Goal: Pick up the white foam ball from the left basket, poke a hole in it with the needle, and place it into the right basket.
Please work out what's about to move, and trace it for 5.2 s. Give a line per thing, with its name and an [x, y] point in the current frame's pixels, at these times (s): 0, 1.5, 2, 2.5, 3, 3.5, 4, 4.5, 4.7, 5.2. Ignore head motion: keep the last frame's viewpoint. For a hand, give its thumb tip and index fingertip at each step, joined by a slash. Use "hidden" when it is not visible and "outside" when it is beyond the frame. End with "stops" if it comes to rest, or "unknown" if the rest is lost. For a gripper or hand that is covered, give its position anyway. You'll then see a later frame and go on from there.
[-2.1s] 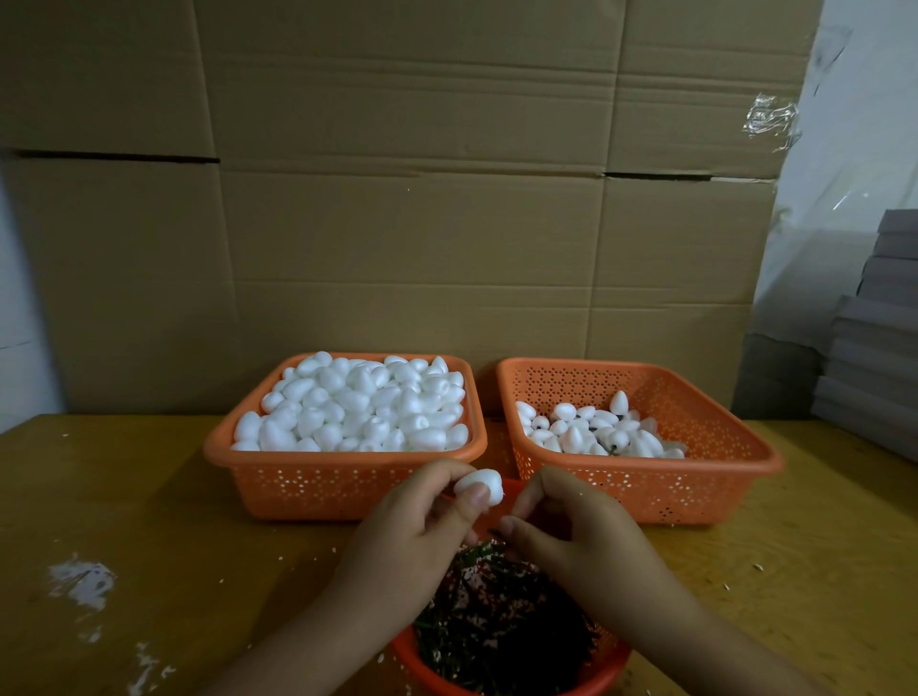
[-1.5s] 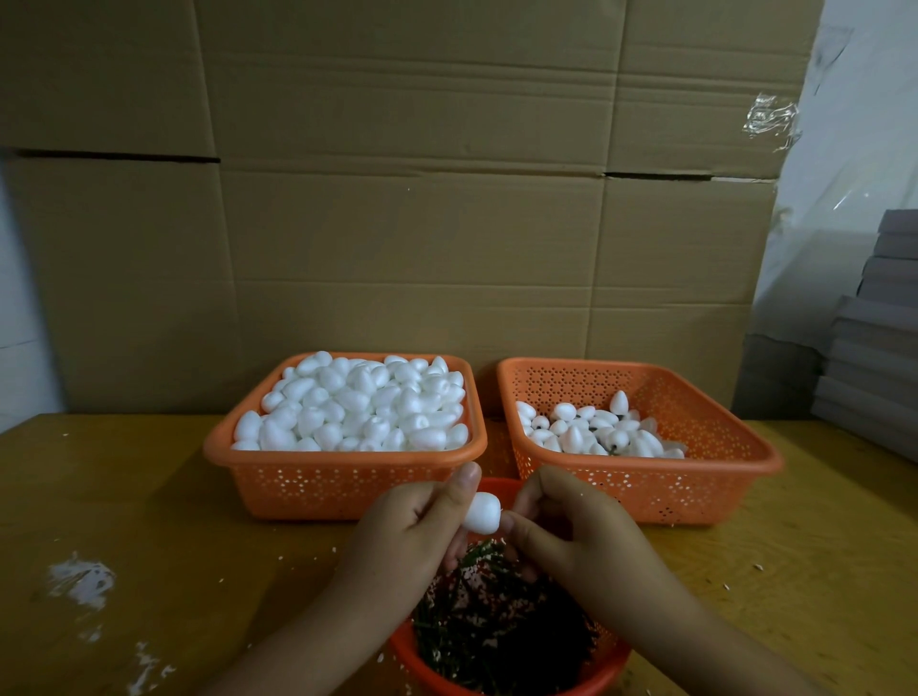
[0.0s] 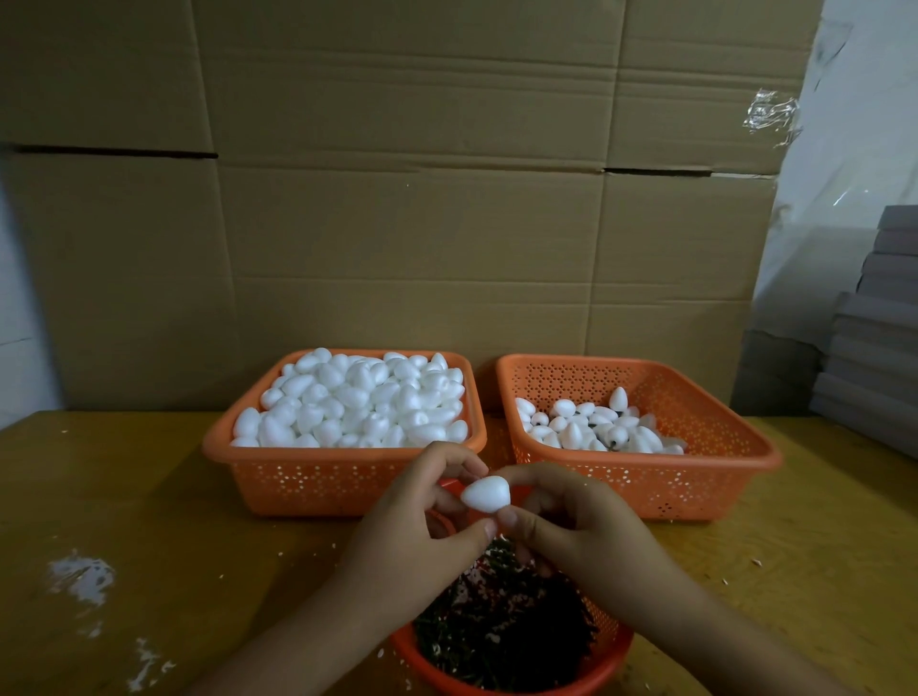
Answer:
left hand: [500, 524]/[492, 478] [485, 497]/[488, 476] [490, 487]/[498, 473] [492, 488]/[500, 477] [486, 488]/[496, 476] [484, 483]/[495, 473] [488, 487]/[493, 477] [488, 497]/[491, 487] [486, 498]/[489, 488] [482, 484]/[489, 477]
right hand: [497, 511]/[483, 483] [532, 473]/[501, 476] [542, 468]/[506, 465] [531, 478]/[495, 468] [528, 477]/[520, 467] [531, 482]/[524, 479] [522, 484]/[520, 492] [511, 499]/[516, 511] [507, 505]/[514, 517] [508, 500]/[509, 497]

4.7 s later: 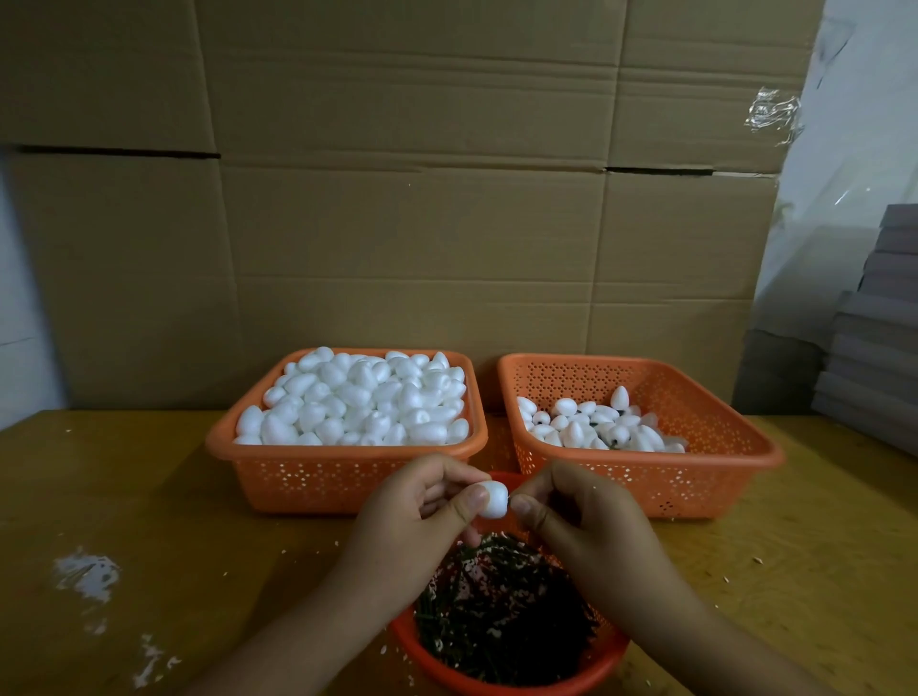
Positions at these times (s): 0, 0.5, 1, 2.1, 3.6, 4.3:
white foam egg-shaped ball: [491, 499] [490, 490] [486, 479] [486, 489] stops
thin dark green needle stem: [511, 499] [514, 486] [514, 482] [515, 488] [519, 488] [519, 482]
left hand: [488, 495]/[491, 485] [484, 482]/[491, 475] [495, 508]/[491, 466] [499, 502]/[499, 476] [497, 519]/[498, 468] [508, 513]/[506, 474]
right hand: [509, 503]/[516, 515] [510, 498]/[511, 495] [519, 485]/[518, 505] [518, 496]/[515, 500] [525, 481]/[525, 505] [520, 493]/[518, 497]

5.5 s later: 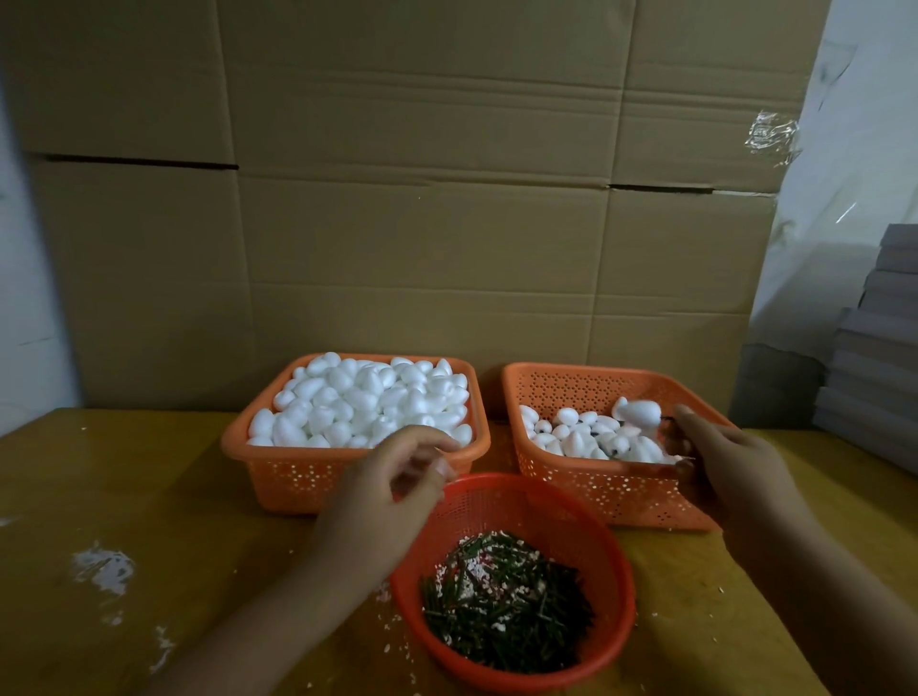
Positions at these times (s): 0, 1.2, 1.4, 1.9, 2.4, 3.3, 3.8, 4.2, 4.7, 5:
white foam egg-shaped ball: hidden hidden hidden hidden [390, 427] [489, 499] [478, 493] [486, 489] [487, 494] [491, 498]
left hand: [446, 462]/[464, 449] [325, 419]/[315, 447] [307, 414]/[295, 440] [304, 427]/[321, 433] [382, 394]/[404, 412] [480, 511]/[500, 472] [483, 519]/[484, 472] [501, 501]/[486, 479] [477, 465]/[498, 523] [514, 515]/[488, 494]
right hand: [676, 407]/[656, 429] [477, 634]/[445, 567] [478, 631]/[446, 571] [478, 624]/[448, 575] [475, 633]/[442, 579] [466, 627]/[430, 588] [466, 623]/[432, 585] [465, 622]/[434, 585] [467, 625]/[431, 587] [468, 622]/[440, 588]

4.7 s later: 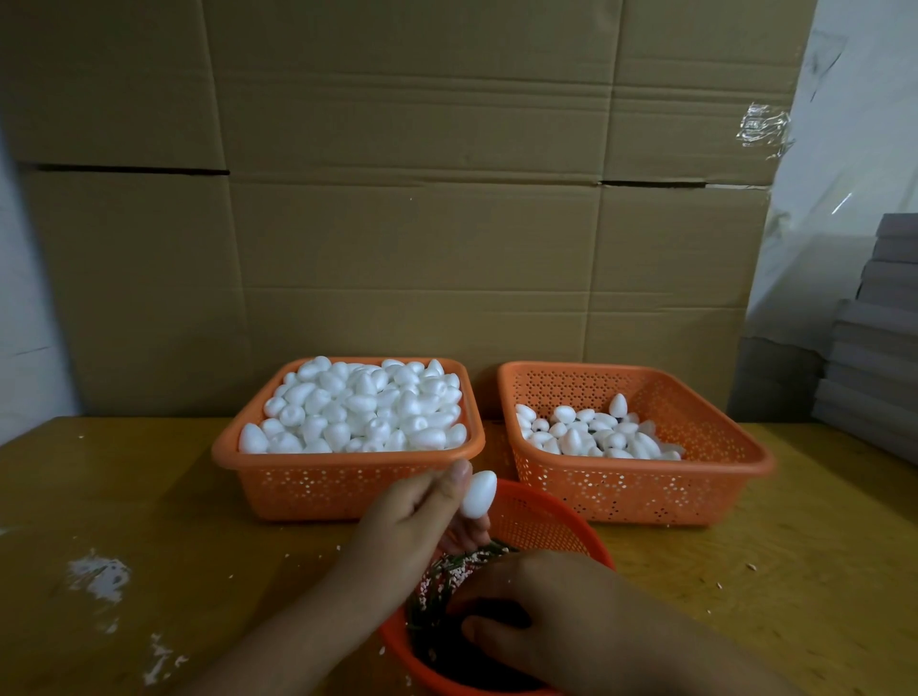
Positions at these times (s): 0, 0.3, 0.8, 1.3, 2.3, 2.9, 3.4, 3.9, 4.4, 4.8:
white foam egg-shaped ball: [479, 494] [484, 498] [485, 492] [481, 499] [470, 520] [479, 516] [490, 511] [473, 511] [475, 519] [487, 492]
left hand: [467, 465]/[491, 522] [507, 515]/[481, 494] [485, 507]/[489, 461] [467, 486]/[506, 487] [517, 527]/[467, 535] [522, 547]/[475, 505] [502, 543]/[503, 487] [476, 533]/[488, 505] [470, 526]/[501, 508] [507, 514]/[503, 480]

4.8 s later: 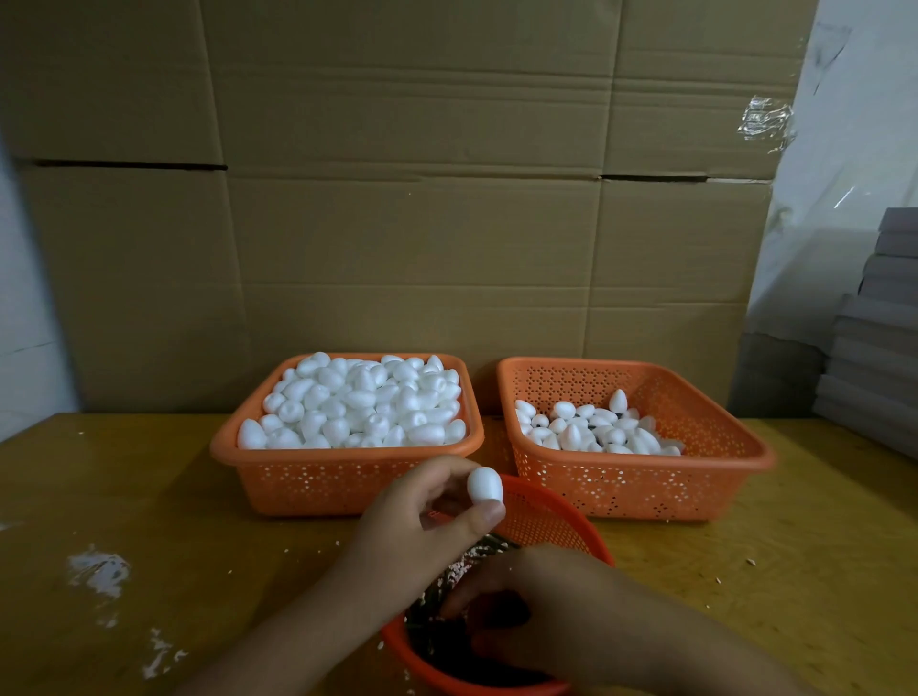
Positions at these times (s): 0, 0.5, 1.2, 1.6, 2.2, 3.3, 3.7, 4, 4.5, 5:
thin dark green needle stem: hidden hidden hidden hidden hidden [523, 472] [509, 482] stops
left hand: [505, 509]/[502, 475] [473, 473]/[493, 514] [492, 498]/[492, 489] [495, 523]/[484, 492] [490, 506]/[495, 476] [495, 514]/[500, 476] [498, 514]/[500, 476] [499, 512]/[499, 474] [499, 513]/[499, 475] [496, 510]/[486, 462]
right hand: [470, 632]/[427, 597] [467, 636]/[424, 595] [473, 635]/[427, 601] [472, 641]/[438, 618] [497, 536]/[475, 540] [537, 472]/[521, 454] [530, 475]/[513, 458] [515, 482]/[509, 455] [512, 488]/[505, 481] [512, 484]/[508, 486]

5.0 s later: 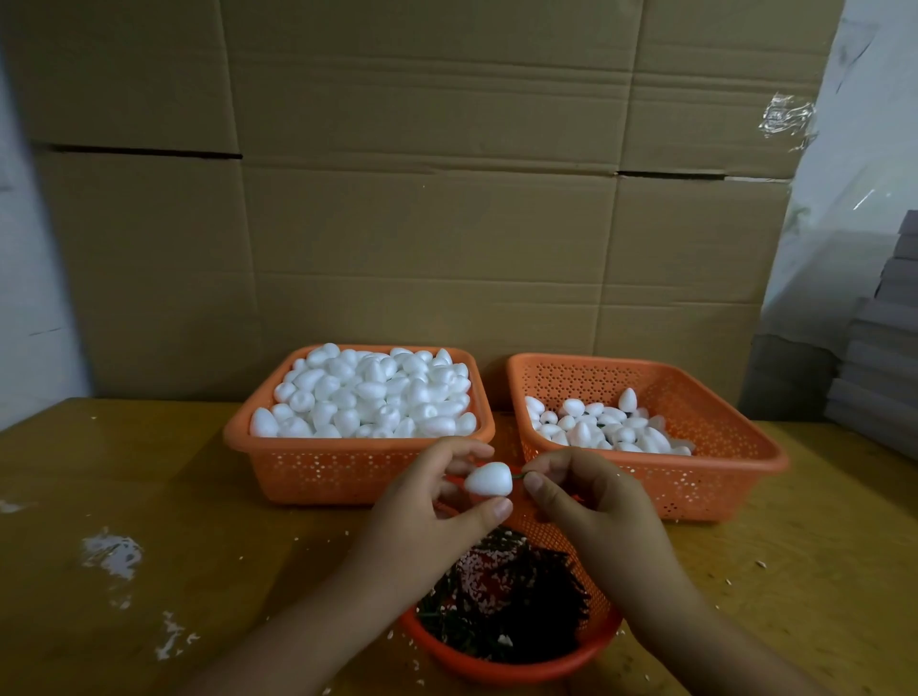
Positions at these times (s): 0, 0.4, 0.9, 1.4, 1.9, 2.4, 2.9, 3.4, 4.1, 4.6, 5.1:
left hand: [508, 505]/[499, 457] [505, 508]/[498, 456] [506, 508]/[504, 466] [506, 502]/[506, 467] [514, 511]/[513, 465] [509, 498]/[513, 468] [508, 510]/[505, 462] [506, 506]/[509, 467] [511, 508]/[509, 476] [510, 513]/[505, 466] [512, 509]/[510, 468]
right hand: [524, 480]/[521, 481] [531, 471]/[524, 485] [534, 466]/[527, 510] [520, 479]/[516, 496] [529, 467]/[523, 507] [525, 480]/[517, 481] [526, 470]/[523, 498] [531, 468]/[528, 518] [520, 486]/[517, 504] [522, 477]/[516, 498] [532, 465]/[527, 514]

